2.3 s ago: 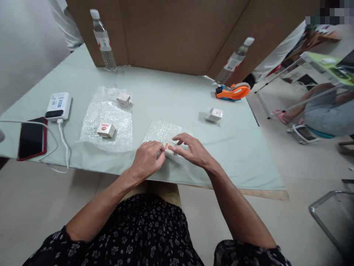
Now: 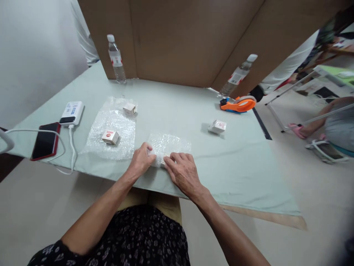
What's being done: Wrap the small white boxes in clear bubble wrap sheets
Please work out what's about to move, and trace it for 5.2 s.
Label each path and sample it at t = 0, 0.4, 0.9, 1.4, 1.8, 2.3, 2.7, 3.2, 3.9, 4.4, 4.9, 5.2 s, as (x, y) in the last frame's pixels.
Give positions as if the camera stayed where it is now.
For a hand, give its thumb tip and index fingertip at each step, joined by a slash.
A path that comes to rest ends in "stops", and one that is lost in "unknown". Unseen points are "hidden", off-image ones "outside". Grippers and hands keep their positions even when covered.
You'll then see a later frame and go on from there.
clear bubble wrap sheet: (169, 148) (175, 146) (174, 145) (178, 154) (174, 150) (172, 148) (171, 150) (170, 154) (171, 155) (172, 154) (173, 161) (172, 164)
left hand: (153, 155)/(152, 150) (161, 152)/(159, 155) (165, 160)/(168, 166) (167, 160)/(169, 159) (168, 164)/(168, 162) (169, 164)/(168, 164) (166, 167)/(166, 169) (168, 164)/(170, 162) (169, 163)/(171, 164) (169, 163)/(173, 163) (165, 164)/(167, 164) (166, 163)/(166, 163)
right hand: (166, 163)/(165, 162) (166, 162)/(165, 161) (175, 168)/(168, 167) (187, 170)/(197, 162) (179, 163)/(188, 153) (172, 161)/(176, 150) (171, 169)/(170, 150) (187, 157)/(181, 145) (174, 152)/(167, 148) (169, 144)/(172, 145) (170, 154)/(169, 156) (171, 158)/(168, 160)

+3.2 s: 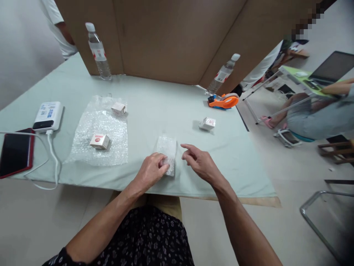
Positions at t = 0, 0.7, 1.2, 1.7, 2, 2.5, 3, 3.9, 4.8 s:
small white box with red logo: (165, 163) hidden hidden hidden hidden (165, 174) (169, 155) (167, 162) (165, 163)
clear bubble wrap sheet: (167, 154) (168, 155) (169, 154) (171, 162) (170, 164) (166, 169) (167, 152) (166, 160) (164, 161)
left hand: (166, 164)/(167, 162) (166, 164)/(169, 164) (166, 164)/(170, 162) (163, 165)/(165, 165) (164, 164)/(163, 164) (160, 166)/(165, 161) (165, 158)/(166, 148) (166, 164)/(165, 143) (166, 160)/(164, 147)
right hand: (184, 156)/(177, 144) (171, 151)/(163, 148) (165, 144)/(168, 145) (167, 155)/(166, 157) (169, 159)/(166, 161) (167, 175)/(164, 163) (168, 150)/(168, 149) (167, 145)/(167, 148) (167, 154)/(164, 158)

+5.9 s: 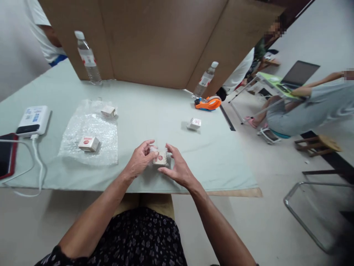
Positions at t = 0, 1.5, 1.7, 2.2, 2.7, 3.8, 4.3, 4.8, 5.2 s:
small white box with red logo: (160, 159) (187, 123) (186, 123) (183, 120) stops
clear bubble wrap sheet: (160, 158) (187, 123) (186, 122) (183, 120) stops
small white box with red logo: (88, 144) (88, 144) (88, 144) (88, 144) (88, 144) (142, 153) (142, 152) (139, 153) (142, 152)
clear bubble wrap sheet: (90, 140) (90, 140) (90, 140) (90, 140) (90, 140) (139, 151) (140, 151) (137, 145) (142, 142)
left hand: (159, 152)/(155, 141) (185, 118)/(181, 111) (185, 115)/(180, 109) (137, 151)/(139, 141) (82, 168)/(91, 158) (130, 178)/(137, 179) (129, 181)/(135, 180) (131, 159)/(132, 161) (138, 147)/(139, 148)
right hand: (159, 169)/(165, 144) (193, 154)/(196, 145) (193, 153)/(196, 145) (192, 147)/(193, 143) (105, 146)/(105, 132) (142, 159)/(142, 148) (141, 158)/(142, 147) (149, 151)/(146, 143) (147, 150)/(150, 153)

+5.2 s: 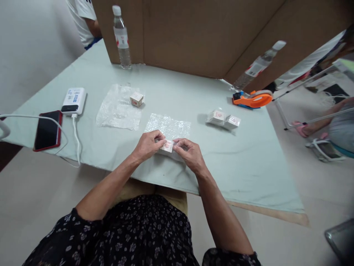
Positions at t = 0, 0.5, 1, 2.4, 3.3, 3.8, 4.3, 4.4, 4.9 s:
small white box with red logo: (167, 146) (166, 152) (163, 152) hidden (171, 156) hidden hidden hidden hidden
clear bubble wrap sheet: (168, 135) (167, 138) (166, 138) (174, 138) (172, 140) (169, 139) (168, 139) (167, 138) (169, 140)
left hand: (163, 141)/(164, 141) (163, 147)/(163, 149) (156, 146)/(156, 149) (162, 152)/(165, 147) (166, 155)/(166, 154) (167, 156)/(166, 157) (167, 159)/(171, 151) (168, 157)/(170, 146) (167, 155)/(169, 145)
right hand: (173, 146)/(176, 149) (174, 151)/(175, 155) (165, 158)/(163, 153) (168, 158)/(165, 157) (178, 154)/(187, 142) (173, 151)/(176, 139) (171, 160)/(166, 142) (170, 162)/(164, 140) (183, 144)/(181, 136)

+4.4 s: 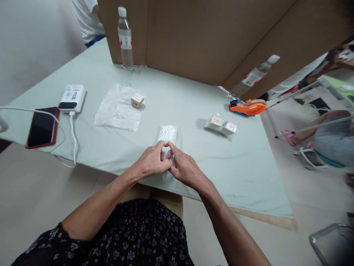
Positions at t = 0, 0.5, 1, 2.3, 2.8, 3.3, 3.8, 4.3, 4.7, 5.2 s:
small white box with red logo: hidden hidden hidden (168, 161) (168, 159) (165, 166) (166, 162) (164, 157) (165, 153) (165, 152)
clear bubble wrap sheet: (167, 140) (168, 142) (168, 143) (169, 154) (170, 153) (164, 163) (166, 158) (164, 153) stops
left hand: (168, 160)/(170, 149) (167, 158)/(169, 148) (168, 158)/(173, 154) (166, 156)/(160, 140) (166, 155)/(163, 152) (154, 166)/(163, 155) (163, 152)/(158, 155) (164, 156)/(162, 144) (164, 156)/(163, 146) (164, 156)/(164, 148)
right hand: (170, 165)/(164, 143) (183, 148)/(181, 139) (174, 145)/(171, 141) (171, 153)/(169, 152) (172, 153)/(169, 150) (167, 170)/(162, 162) (168, 153)/(166, 149) (171, 148)/(173, 137) (163, 159)/(166, 145) (162, 160)/(162, 149)

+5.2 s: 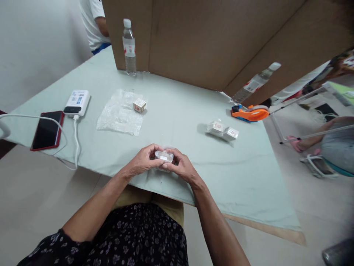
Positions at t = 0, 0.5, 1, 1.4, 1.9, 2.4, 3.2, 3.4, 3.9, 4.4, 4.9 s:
small white box with red logo: (164, 158) (165, 165) (163, 166) (165, 165) (163, 164) (164, 163) (221, 149) (229, 150) (229, 148) stops
clear bubble wrap sheet: (164, 157) (165, 162) (163, 162) (164, 162) (163, 162) (163, 162) (219, 148) (228, 150) stops
small white box with red logo: (139, 106) (139, 106) (139, 106) (139, 106) (139, 106) (139, 106) (139, 106) (139, 106) (139, 106) (139, 105) (178, 143)
clear bubble wrap sheet: (121, 113) (121, 113) (121, 113) (121, 113) (121, 113) (121, 113) (121, 113) (121, 113) (121, 113) (122, 113) (158, 148)
left hand: (164, 162)/(163, 153) (163, 161)/(164, 148) (164, 162)/(164, 142) (164, 159)/(163, 142) (163, 155)/(164, 146) (162, 171)/(167, 149) (217, 155)/(216, 137) (229, 155)/(230, 143) (144, 144)/(148, 134) (132, 131)/(136, 132) (164, 175)/(167, 175)
right hand: (162, 165)/(162, 154) (163, 164)/(172, 145) (169, 144)/(167, 142) (167, 149)/(168, 152) (165, 162)/(164, 160) (165, 171)/(166, 160) (214, 160)/(229, 148) (225, 157)/(234, 149) (206, 150)/(207, 144) (139, 110)/(142, 102) (177, 149)/(180, 137)

